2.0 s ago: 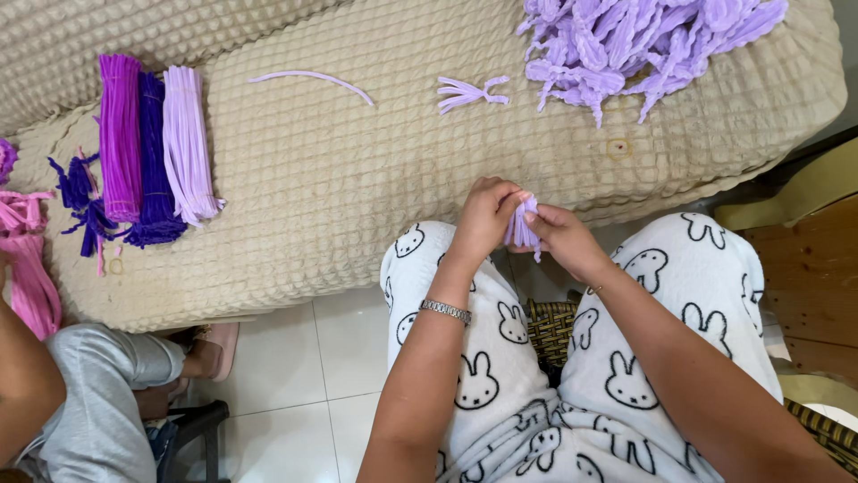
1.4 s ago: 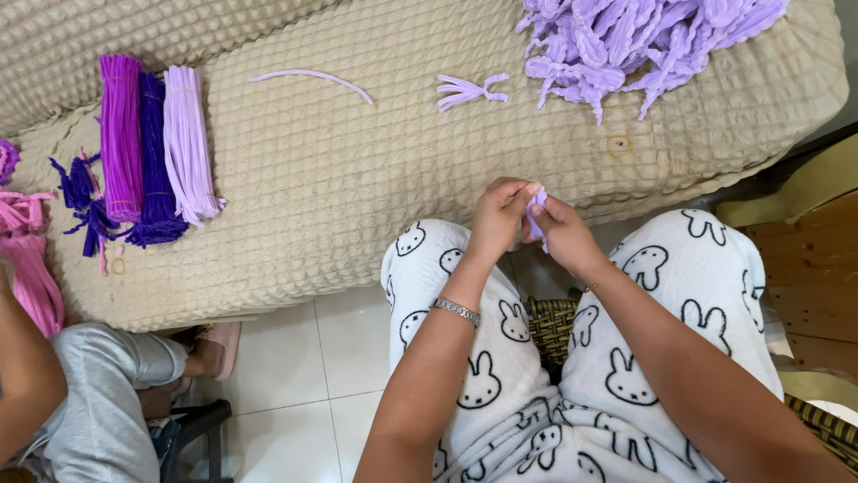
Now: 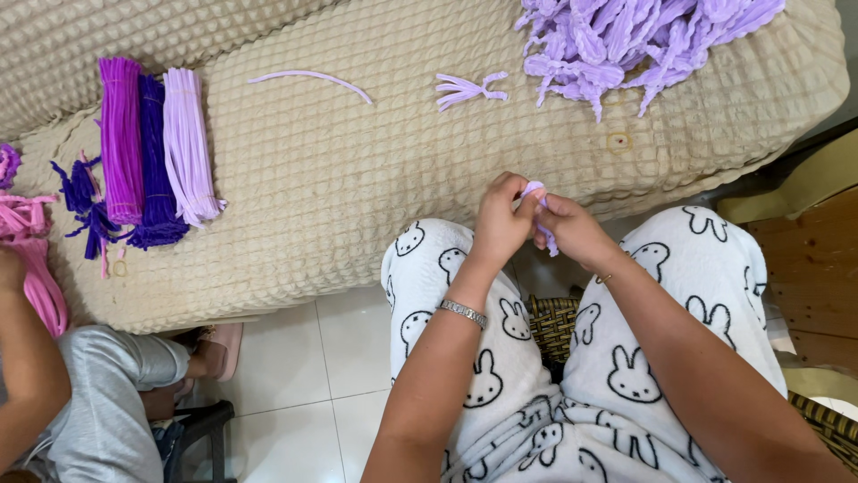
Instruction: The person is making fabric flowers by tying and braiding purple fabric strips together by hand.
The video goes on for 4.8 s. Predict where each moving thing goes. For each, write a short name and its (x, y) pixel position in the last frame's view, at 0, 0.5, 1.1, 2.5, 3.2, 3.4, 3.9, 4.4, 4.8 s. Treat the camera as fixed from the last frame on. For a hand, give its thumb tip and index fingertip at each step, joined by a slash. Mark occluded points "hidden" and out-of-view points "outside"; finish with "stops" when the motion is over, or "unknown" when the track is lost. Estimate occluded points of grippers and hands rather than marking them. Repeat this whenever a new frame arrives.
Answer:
left hand: (540, 191)/(530, 195) (531, 182)/(534, 184) (540, 185)/(537, 180) (546, 187)/(532, 210) (542, 195)/(536, 187) (541, 196)/(536, 187) (539, 209)/(533, 198) (535, 188)/(528, 181) (533, 189)/(527, 184)

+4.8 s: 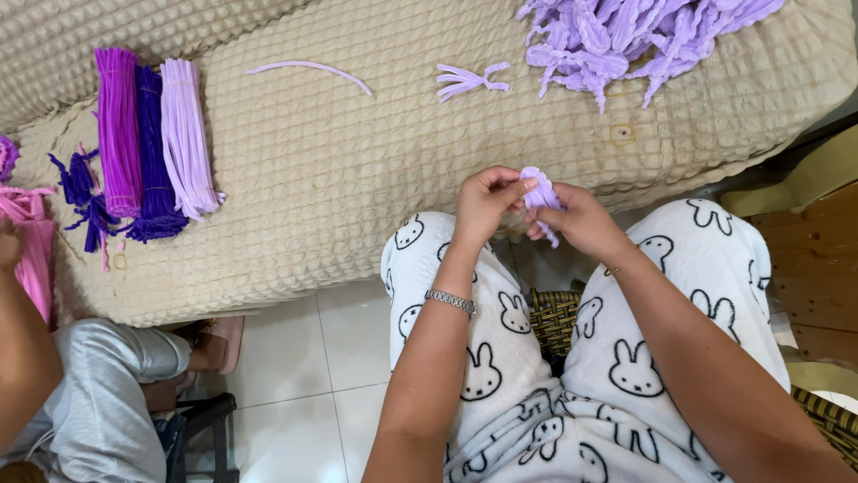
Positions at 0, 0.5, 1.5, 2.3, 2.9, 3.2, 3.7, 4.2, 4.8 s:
lavender pipe cleaner petal: (540, 199) (537, 203) (534, 188) (536, 207) (526, 201) (526, 202) (524, 200) (527, 206) (522, 211)
left hand: (534, 182)/(528, 176) (532, 183)/(528, 176) (524, 166)/(516, 198) (550, 189)/(535, 226) (543, 173)/(521, 209) (544, 179)/(519, 213) (543, 171)/(520, 208) (545, 187)/(527, 219) (541, 189)/(518, 221)
right hand: (531, 213)/(532, 211) (525, 210)/(520, 220) (536, 204)/(541, 213) (542, 199)/(534, 219) (551, 187)/(537, 199) (543, 201)/(538, 207) (544, 207)/(541, 197) (539, 218)/(538, 226) (534, 222)/(545, 246)

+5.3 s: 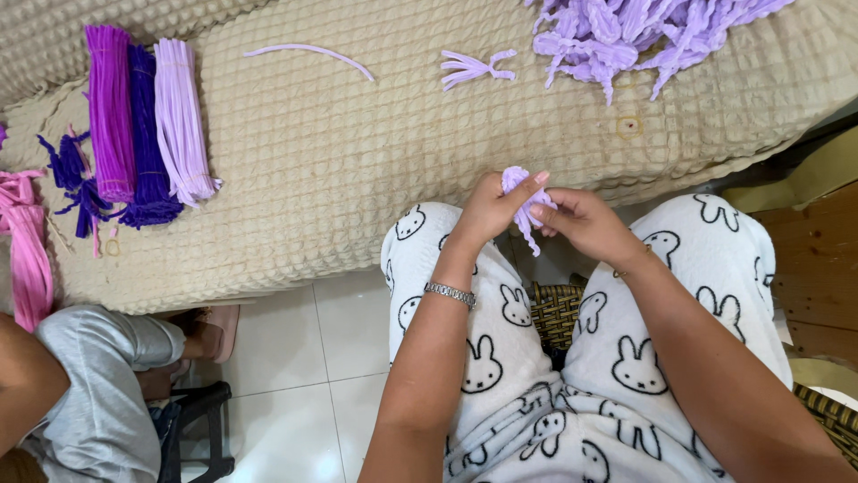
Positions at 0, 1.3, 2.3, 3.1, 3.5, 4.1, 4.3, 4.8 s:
lavender pipe cleaner petal: (524, 201) (531, 194) (546, 188) (530, 195) (524, 189) (516, 180) (517, 183) (506, 176)
left hand: (545, 179)/(523, 210) (555, 188)/(528, 216) (549, 197)/(537, 198) (551, 201)/(542, 225) (546, 194)/(537, 219) (535, 186)/(530, 209) (541, 191)/(535, 210) (521, 180)/(519, 201)
right hand: (533, 209)/(533, 220) (529, 214)/(526, 237) (538, 205)/(535, 222) (540, 217)/(546, 239) (539, 211)/(545, 234) (530, 206)/(546, 215) (533, 207)/(550, 221) (548, 193)/(550, 188)

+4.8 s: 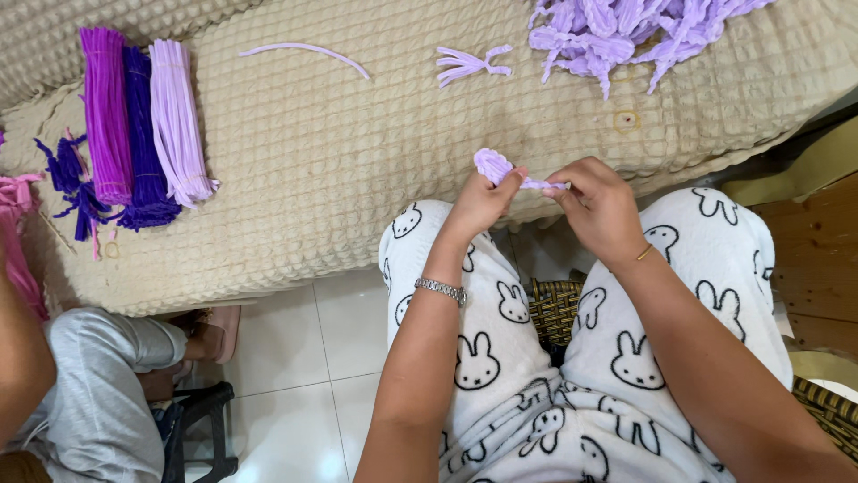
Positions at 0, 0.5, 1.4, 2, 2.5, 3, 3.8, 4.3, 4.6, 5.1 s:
lavender pipe cleaner petal: (504, 172) (515, 176) (521, 184) (502, 176) (504, 176) (509, 185) (513, 186) (503, 169) (499, 169) (514, 193)
left hand: (520, 176)/(517, 197) (541, 168)/(524, 204) (539, 187)/(535, 206) (519, 178)/(516, 202) (527, 182)/(523, 197) (531, 190)/(517, 207) (540, 190)/(529, 207) (531, 166)/(515, 197) (528, 165)/(514, 197) (542, 208)/(520, 220)
right hand: (547, 189)/(548, 184) (551, 171)/(554, 182) (562, 173)/(554, 182) (548, 180)/(552, 171) (533, 191)/(533, 187) (530, 210)/(526, 219) (535, 206)/(538, 222) (533, 192)/(537, 187) (527, 195)/(533, 182) (525, 229)/(525, 230)

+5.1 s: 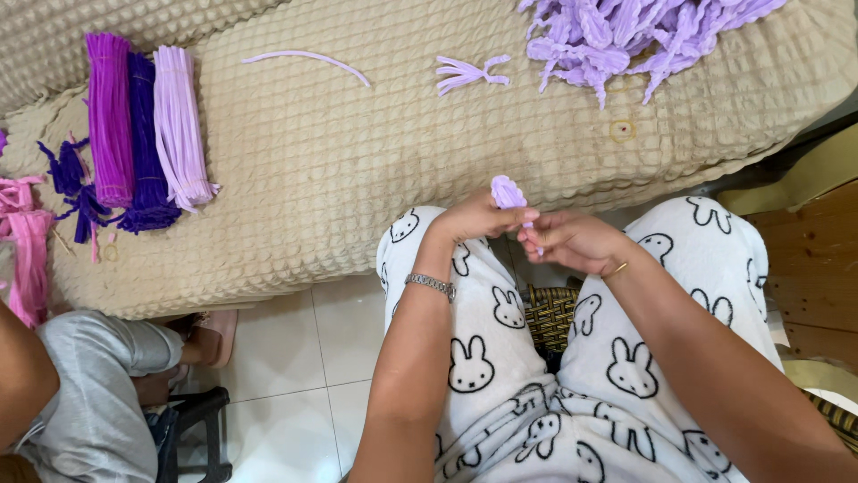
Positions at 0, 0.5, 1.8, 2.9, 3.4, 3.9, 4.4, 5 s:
lavender pipe cleaner petal: (511, 200) (526, 163) (532, 164) (595, 52) hidden hidden hidden hidden
lavender pipe cleaner bundle with twisted ends: (472, 74) (472, 74) (472, 74) (472, 74) (472, 74) (454, 71) (499, 147) (529, 179)
left hand: (538, 214)/(516, 227) (554, 179)/(538, 184) (552, 184)/(546, 187) (536, 153)/(538, 155) (501, 140)/(503, 127) (460, 110)/(470, 68) (495, 155)/(496, 147) (528, 193)/(526, 177)
right hand: (521, 235)/(522, 236) (535, 191)/(538, 188) (549, 187)/(546, 213) (600, 105)/(593, 104) (547, 200)/(551, 166) (518, 213)/(516, 192) (538, 167)/(540, 152) (559, 148)/(565, 148)

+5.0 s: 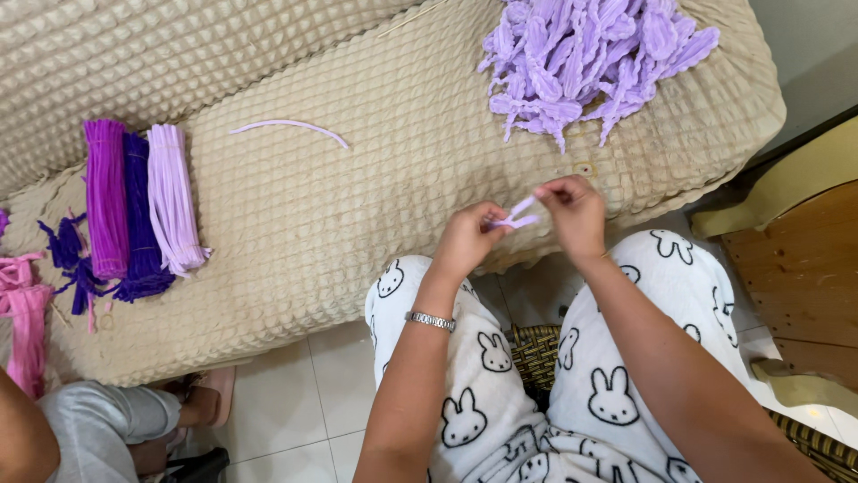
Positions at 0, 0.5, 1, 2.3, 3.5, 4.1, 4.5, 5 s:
lavender pipe cleaner bundle with twisted ends: (507, 220) (479, 225) (493, 228) (503, 227) (482, 212) (485, 209) (519, 212) (492, 216)
left hand: (507, 233)/(505, 218) (484, 229)/(478, 225) (498, 236)/(492, 229) (505, 237)/(506, 230) (488, 213)/(486, 211) (489, 208)/(496, 197) (500, 213)/(501, 203) (500, 222)/(508, 218)
right hand: (534, 190)/(540, 190) (545, 200)/(549, 194) (518, 207)/(519, 202) (502, 223)/(507, 220) (518, 211)/(515, 210) (495, 235)/(485, 229) (502, 234)/(505, 221) (503, 231)/(498, 212)

